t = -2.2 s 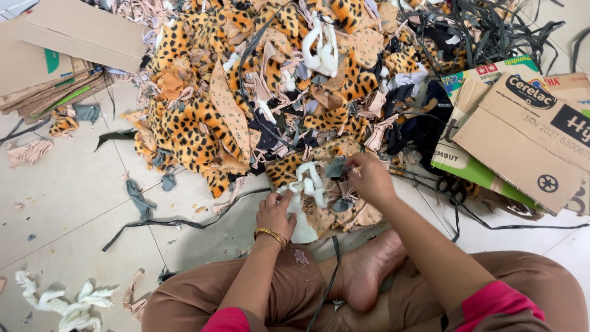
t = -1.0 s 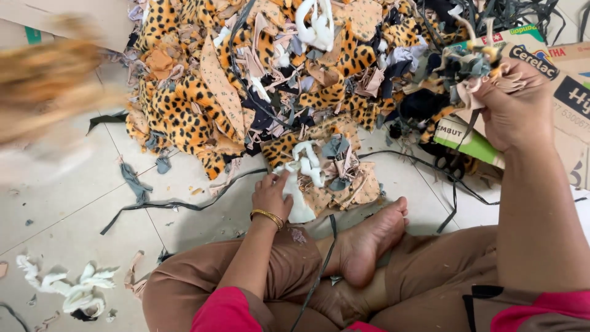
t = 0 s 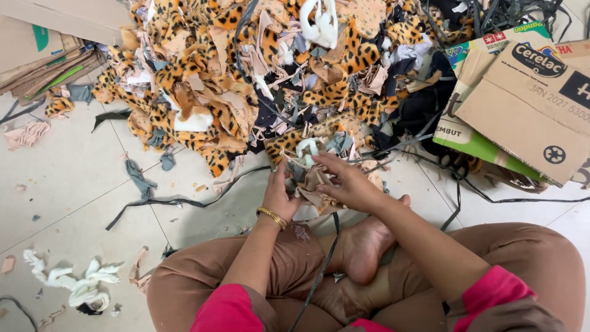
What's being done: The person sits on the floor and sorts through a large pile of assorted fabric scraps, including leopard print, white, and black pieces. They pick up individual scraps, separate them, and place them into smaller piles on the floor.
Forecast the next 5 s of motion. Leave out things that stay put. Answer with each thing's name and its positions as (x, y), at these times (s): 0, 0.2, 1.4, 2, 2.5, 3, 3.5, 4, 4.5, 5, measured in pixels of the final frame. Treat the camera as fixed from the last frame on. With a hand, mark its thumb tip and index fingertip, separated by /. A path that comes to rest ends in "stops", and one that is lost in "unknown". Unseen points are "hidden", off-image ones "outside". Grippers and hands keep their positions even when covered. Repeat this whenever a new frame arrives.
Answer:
black fabric scrap bunch: hidden hidden hidden hidden (404, 134) (405, 113) (365, 124) (348, 121) (274, 166) (294, 173)
thin black strip: (406, 145) (406, 145) (554, 105) (530, 154) stops
left hand: (299, 195)/(284, 155) (301, 200)/(293, 158) (305, 194)/(310, 177) (304, 196)/(310, 177) (304, 197)/(310, 177) (304, 196)/(310, 177) (303, 195)/(307, 177) (304, 193)/(308, 176) (304, 196)/(309, 175) (317, 197)/(302, 187)
right hand: (322, 189)/(310, 158) (336, 181)/(330, 168) (459, 105)/(473, 82) (391, 122)/(393, 114) (397, 143)/(399, 131) (393, 123)/(392, 112) (379, 94)/(377, 75) (461, 72)/(469, 27) (328, 136)/(324, 125) (324, 189)/(317, 137)

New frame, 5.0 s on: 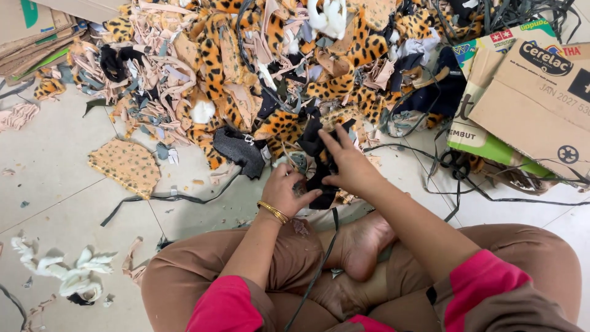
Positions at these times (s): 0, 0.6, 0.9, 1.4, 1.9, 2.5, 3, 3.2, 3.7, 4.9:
black fabric scrap bunch: (318, 171) (305, 152) (306, 150) (292, 150) (306, 150) stops
small furry leopard print scrap: (279, 127) (279, 127) (279, 127) (279, 127) (279, 127) (274, 125) (277, 113) (296, 110) (306, 91) (329, 85)
left hand: (318, 192)/(302, 181) (300, 171)/(276, 147) (301, 171)/(283, 143) (299, 174)/(291, 154) (304, 178)/(300, 160) stops
right hand: (326, 184)/(321, 131) (313, 155)/(321, 147) (297, 147)/(311, 128) (304, 158)/(302, 141) (308, 138)/(300, 127) (287, 141)/(282, 137) (277, 127)/(279, 121) (295, 115)/(299, 112) (319, 90)/(311, 76) (377, 83)/(380, 74)

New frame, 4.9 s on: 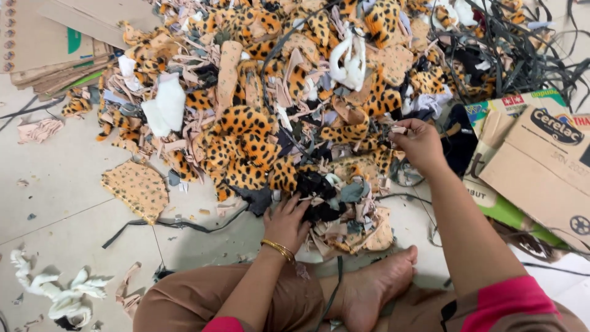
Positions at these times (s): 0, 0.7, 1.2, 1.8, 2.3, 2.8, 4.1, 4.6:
left hand: (308, 223)/(309, 202) (307, 223)/(309, 202) (307, 222)/(308, 203) (305, 221)/(308, 202) (305, 222)/(308, 202) (306, 222)/(307, 202) (308, 223)/(309, 202) (296, 227)/(285, 220)
right hand: (392, 137)/(395, 129) (346, 194)/(335, 179) (346, 172)/(342, 169) (330, 157)/(330, 156) (344, 170)/(344, 163) (343, 182)/(343, 170) (360, 200)/(358, 188) (382, 221)/(381, 213)

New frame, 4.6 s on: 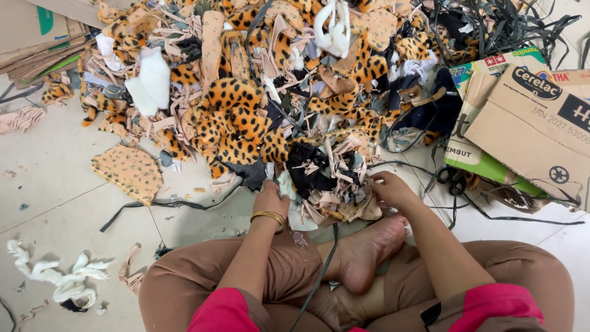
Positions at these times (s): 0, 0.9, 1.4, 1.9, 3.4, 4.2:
leopard print scrap with tan backing: hidden hidden hidden hidden (362, 154) (389, 146)
bunch of white and pink scraps: hidden hidden (269, 48) (283, 42) (348, 170) (374, 182)
left hand: (289, 198)/(279, 192) (292, 188)/(286, 179) (288, 181)/(285, 173) (290, 179)/(286, 171) (336, 174)/(334, 163) (352, 191)/(351, 180)
right hand: (373, 186)/(371, 180) (340, 175)/(329, 170) (273, 83)/(262, 52) (297, 56)/(292, 43) (376, 176)/(365, 150) (389, 158)/(390, 147)

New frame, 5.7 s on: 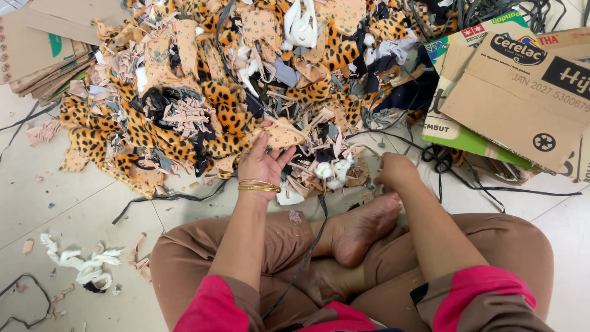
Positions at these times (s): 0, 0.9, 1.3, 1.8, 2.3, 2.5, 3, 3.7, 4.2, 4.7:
leopard print scrap with tan backing: (280, 136) (262, 125) (332, 147) (409, 117) (398, 121) (396, 125) (383, 128) (366, 139) (334, 143) (353, 144)
left hand: (265, 135)/(268, 129) (238, 128)/(243, 114) (321, 143)/(329, 131) (288, 174)/(285, 171) (305, 139)/(295, 131) (305, 134)/(291, 127) (287, 143)/(286, 133) (279, 185)/(274, 180) (212, 136)/(195, 130) (209, 117)/(194, 116)
right hand: (377, 184)/(382, 174) (344, 143)/(342, 138) (338, 143)/(338, 99) (423, 107)/(416, 103) (407, 112)/(400, 110) (406, 118)/(397, 117) (389, 123)/(381, 119) (371, 131)/(365, 125) (338, 138)/(331, 127) (359, 138)/(352, 129)

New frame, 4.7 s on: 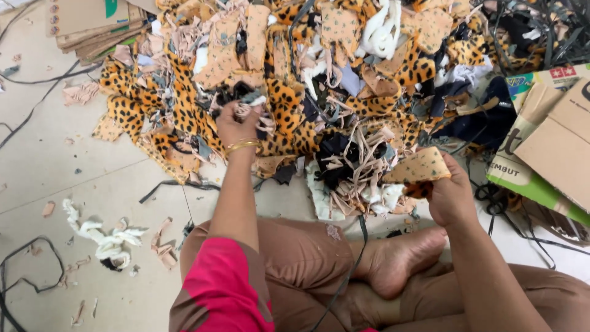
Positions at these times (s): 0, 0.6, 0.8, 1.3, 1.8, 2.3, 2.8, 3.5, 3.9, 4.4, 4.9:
leopard print scrap with tan backing: (419, 169) (430, 169) (425, 173) (431, 173) (432, 189) (443, 200) stops
tangle of thin pink strips: (249, 109) (339, 188) (346, 194) (356, 195) (348, 205) (348, 205) (348, 205) (348, 205) (348, 205) (345, 199) (354, 197)
left hand: (263, 109)/(248, 104) (350, 182)/(334, 177) (335, 193)/(328, 175) (346, 194)/(352, 186) (313, 215)/(312, 206) (302, 213)/(296, 200) (319, 210)/(317, 210) (327, 221)/(329, 212) (328, 211)/(327, 210) (330, 200)/(332, 178) (335, 206)/(338, 170)
right hand: (427, 165)/(421, 153) (438, 166)/(436, 156) (436, 170)/(432, 161) (440, 170)/(436, 161) (446, 194)/(442, 174) (362, 229)/(355, 216) (338, 214)/(337, 208) (347, 229)/(354, 222) (347, 218)/(348, 218) (347, 201)/(342, 176) (360, 175)/(357, 164)

